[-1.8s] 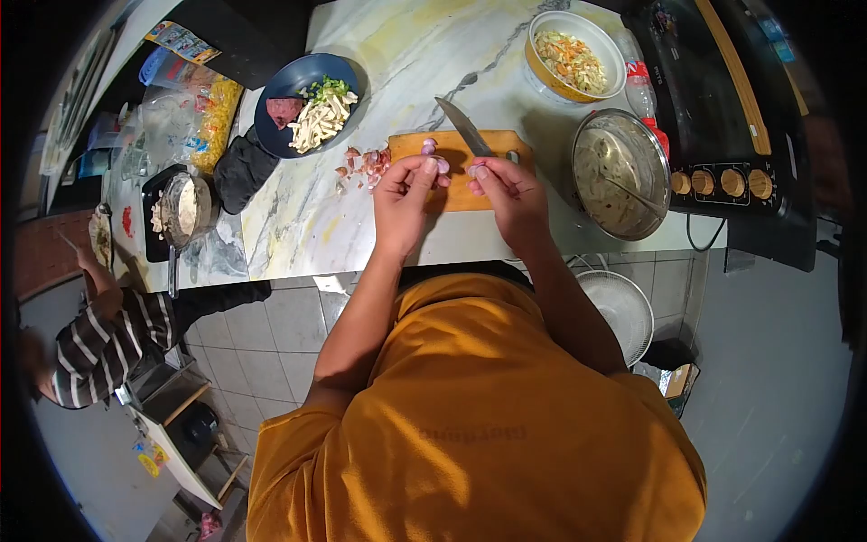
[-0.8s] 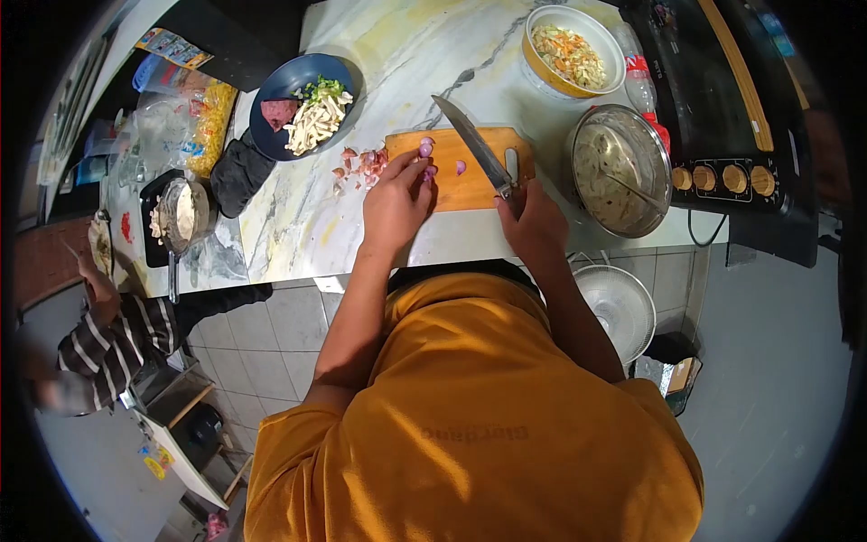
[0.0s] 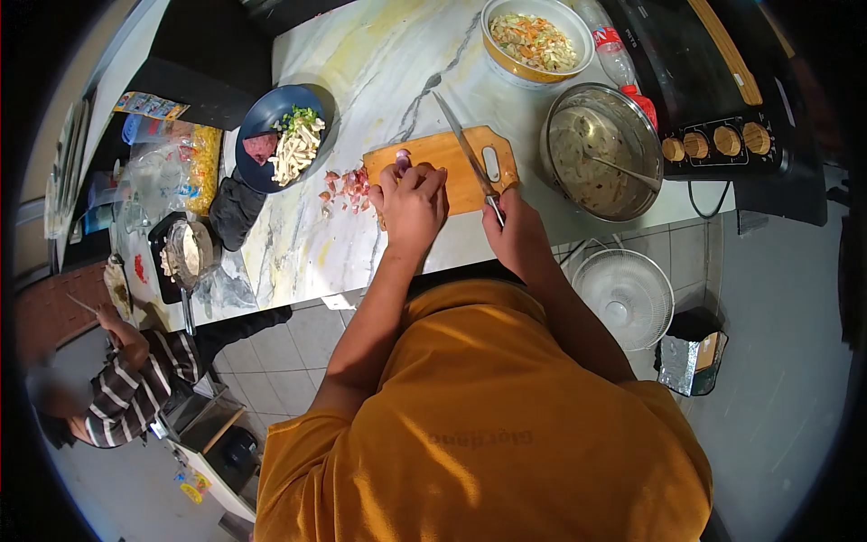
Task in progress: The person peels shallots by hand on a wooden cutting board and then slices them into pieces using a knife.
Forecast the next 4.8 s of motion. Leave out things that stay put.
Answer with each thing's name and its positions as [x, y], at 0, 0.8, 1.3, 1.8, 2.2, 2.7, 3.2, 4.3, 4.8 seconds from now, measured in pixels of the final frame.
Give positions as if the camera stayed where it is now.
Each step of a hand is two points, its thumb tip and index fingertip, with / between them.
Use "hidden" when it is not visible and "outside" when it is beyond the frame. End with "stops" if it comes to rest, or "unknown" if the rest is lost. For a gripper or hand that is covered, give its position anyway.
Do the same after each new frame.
kitchen knife: [475, 163] [470, 162] [470, 163] [471, 165] [467, 161] [464, 165] [463, 169] [468, 178] [467, 178]
left hand: [439, 184]/[442, 175] [452, 177]/[448, 173] [455, 176]/[453, 168] [456, 175]/[453, 174] [455, 174]/[451, 170] [453, 174]/[452, 171] stops
right hand: [486, 211]/[500, 204] [489, 205]/[496, 214] [487, 207]/[496, 217] [486, 208]/[493, 216] [488, 205]/[492, 215] [482, 209]/[491, 219] [480, 210]/[491, 221] [486, 217]/[500, 224] [486, 216]/[499, 225]

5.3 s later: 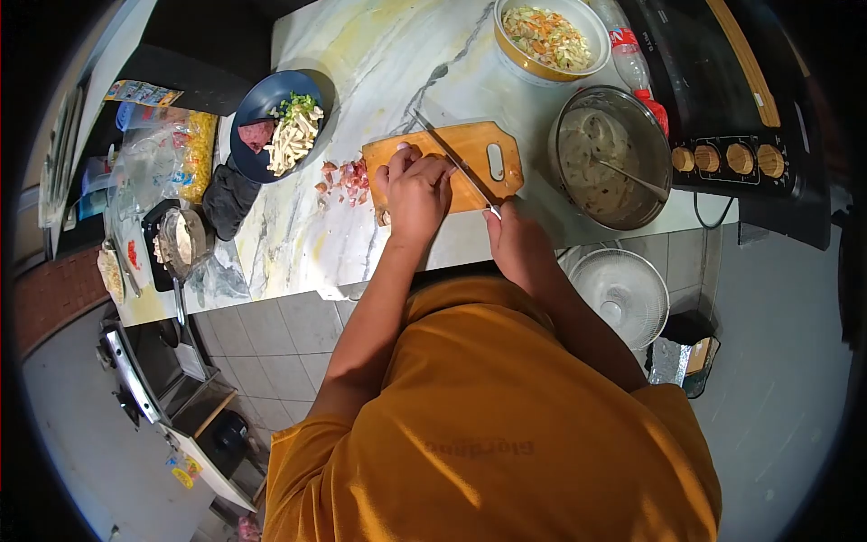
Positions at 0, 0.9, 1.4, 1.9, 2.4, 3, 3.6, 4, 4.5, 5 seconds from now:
kitchen knife: [466, 173] [476, 175] [476, 179] [466, 172] [472, 172] [472, 182] [474, 181] [474, 183] [470, 185] [475, 191]
left hand: [448, 173]/[449, 168] [450, 170]/[445, 165] [447, 169]/[443, 164] [448, 171]/[444, 168] [447, 174]/[444, 168] [444, 175]/[441, 168] [446, 173]/[441, 167] [441, 177]/[437, 173] [441, 177]/[436, 170] [440, 172]/[432, 167]
right hand: [486, 216]/[501, 222] [494, 221]/[510, 226] [492, 220]/[508, 222] [492, 215]/[509, 217] [493, 215]/[509, 219] [492, 219]/[510, 222] [494, 222]/[510, 223] [496, 225]/[511, 230] [493, 227]/[510, 231] [500, 237]/[517, 237]

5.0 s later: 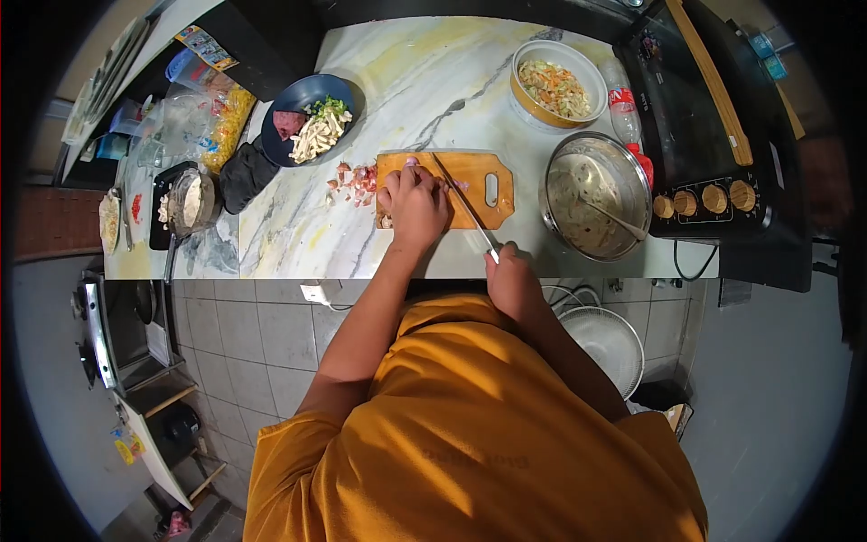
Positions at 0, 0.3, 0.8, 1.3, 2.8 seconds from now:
kitchen knife: [470, 211] [469, 210] [472, 211] [490, 207] [468, 220]
right hand: [486, 256]/[502, 260] [484, 253]/[501, 256] [489, 255]/[504, 260] [504, 249]/[512, 264] [490, 243]/[492, 273]

